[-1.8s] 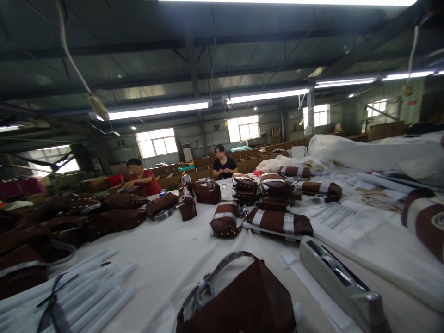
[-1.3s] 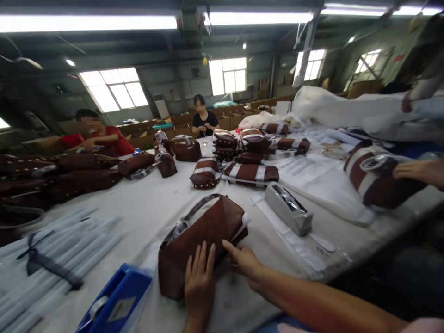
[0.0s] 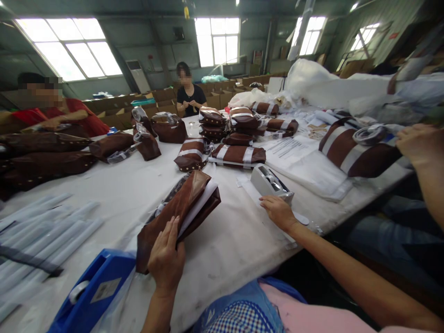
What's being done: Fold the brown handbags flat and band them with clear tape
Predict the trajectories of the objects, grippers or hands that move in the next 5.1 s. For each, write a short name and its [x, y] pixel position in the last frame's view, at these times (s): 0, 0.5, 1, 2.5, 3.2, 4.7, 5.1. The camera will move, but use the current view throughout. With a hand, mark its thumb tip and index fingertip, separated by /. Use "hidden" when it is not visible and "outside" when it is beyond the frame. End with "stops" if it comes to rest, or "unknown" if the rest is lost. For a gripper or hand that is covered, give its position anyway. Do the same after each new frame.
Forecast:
brown handbag: [178, 218] [174, 214] [171, 207] [185, 237] stops
translucent white wrapping strip: [261, 203] [244, 216] [216, 228] hidden [194, 192] [202, 219] [209, 225]
left hand: [176, 239]/[176, 218] [169, 236]/[164, 217] [166, 233]/[157, 217] [186, 261]/[197, 246] [182, 262]/[194, 246] [202, 250]/[211, 232] [206, 249]/[211, 233]
right hand: [263, 205]/[259, 206] [234, 210]/[238, 198] [199, 218]/[194, 208] unknown

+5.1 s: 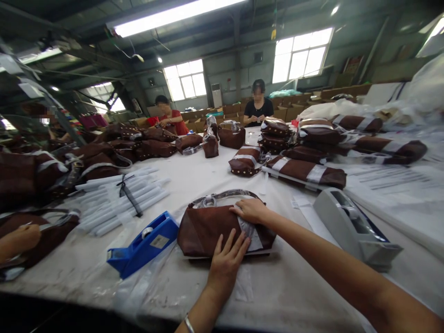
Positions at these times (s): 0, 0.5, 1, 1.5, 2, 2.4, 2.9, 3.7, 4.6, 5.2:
left hand: [241, 254]/[250, 240] [237, 254]/[252, 242] [236, 255]/[252, 241] [234, 254]/[251, 241] [238, 255]/[252, 245] [241, 255]/[253, 245] [242, 255]/[252, 243] [243, 261]/[256, 252] [245, 262]/[256, 252] [242, 260]/[251, 253]
right hand: [230, 209]/[238, 209] [245, 219]/[245, 212] [243, 294]/[241, 285] [268, 295]/[258, 290] [263, 289]/[256, 282] [230, 207]/[229, 199] [232, 204]/[244, 211] [276, 301]/[260, 282] [271, 280]/[256, 278] [255, 239]/[253, 239]

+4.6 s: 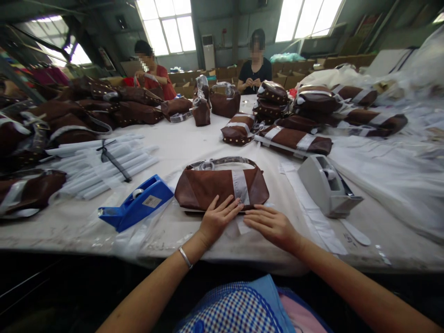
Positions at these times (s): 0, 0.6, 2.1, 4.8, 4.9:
translucent white wrapping strip: [240, 188] [238, 180] [255, 179] [225, 179] [225, 179]
left hand: [232, 215]/[243, 206] [230, 213]/[239, 208] [224, 212]/[241, 199] [227, 210]/[238, 196] [227, 210]/[238, 196]
right hand: [254, 225]/[242, 223] [243, 195]/[241, 197] [374, 200]/[366, 202] [275, 264]/[265, 261] [275, 264]/[265, 261]

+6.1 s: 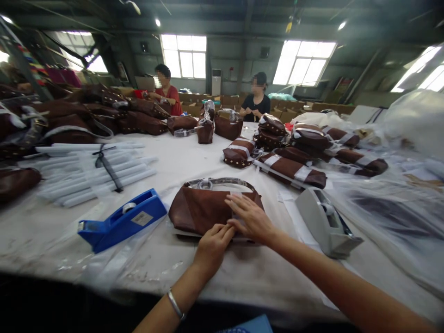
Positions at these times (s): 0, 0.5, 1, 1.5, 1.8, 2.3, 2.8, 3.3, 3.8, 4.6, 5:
brown handbag: [215, 212] [229, 208] [225, 208] [219, 201] [220, 201] [221, 199] [216, 182] [225, 171] [235, 156] [245, 213] [245, 212]
translucent white wrapping strip: [237, 209] [247, 199] [272, 215] stops
translucent white wrapping strip: hidden hidden hidden hidden [318, 267] [296, 252] [259, 263] [235, 248] [233, 235] [241, 258] [241, 258]
left hand: [230, 236]/[239, 227] [189, 236]/[207, 222] [210, 239]/[210, 221] [198, 230]/[199, 211] [201, 228]/[204, 210] [200, 225]/[203, 208] [187, 215]/[180, 199] [194, 204]/[190, 190] [195, 196]/[190, 179] [222, 238]/[232, 231] [222, 237]/[231, 230]
right hand: [232, 214]/[227, 197] [247, 223]/[241, 206] [239, 230]/[235, 229] [264, 244]/[260, 223] [323, 262]/[314, 250] [296, 262]/[288, 261] [244, 241]/[245, 217] [215, 216]/[213, 202] [216, 186]/[211, 182] [218, 193]/[214, 193] [215, 193]/[211, 197]

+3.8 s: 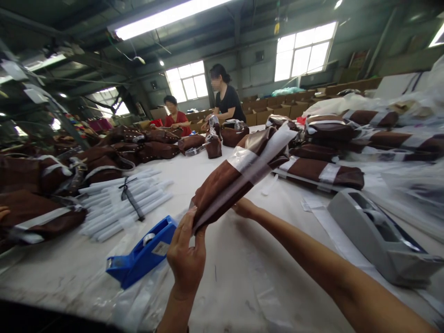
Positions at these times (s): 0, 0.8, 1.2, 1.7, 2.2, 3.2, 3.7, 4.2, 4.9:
brown handbag: [237, 176] [264, 234] [265, 232] [260, 227] [262, 234] [253, 221] [265, 234] stops
translucent white wrapping strip: [257, 259] [268, 294] [268, 294] hidden hidden [227, 205] [231, 208] [241, 234] [246, 242]
left hand: [203, 226]/[194, 210] [240, 270]/[251, 259] [240, 269]/[250, 258] unknown
right hand: [229, 205]/[223, 200] [231, 212]/[228, 213] [229, 211]/[226, 216] [227, 211]/[221, 218] [227, 209]/[225, 216] [226, 204]/[234, 206] [234, 210]/[233, 208] [251, 244]/[239, 243] [293, 317]/[275, 296]

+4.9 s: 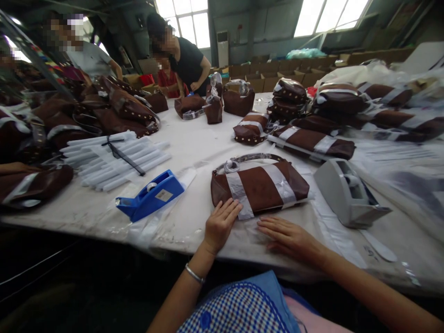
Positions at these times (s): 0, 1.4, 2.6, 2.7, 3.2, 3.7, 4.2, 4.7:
piece of clear tape: hidden hidden hidden hidden [372, 188] [386, 192] [376, 225] [341, 225]
left hand: [233, 214]/[242, 205] [234, 216]/[241, 211] [236, 217]/[241, 211] [236, 216]/[240, 209] [232, 215]/[239, 203] [234, 216]/[240, 204] [234, 215]/[239, 204] [235, 217]/[236, 198]
right hand: [268, 240]/[257, 227] [252, 207]/[241, 208] [240, 197]/[233, 182] [241, 195]/[235, 182] [370, 187]/[368, 195] [400, 198]/[392, 198] [381, 226]/[373, 228] [363, 231]/[337, 227]

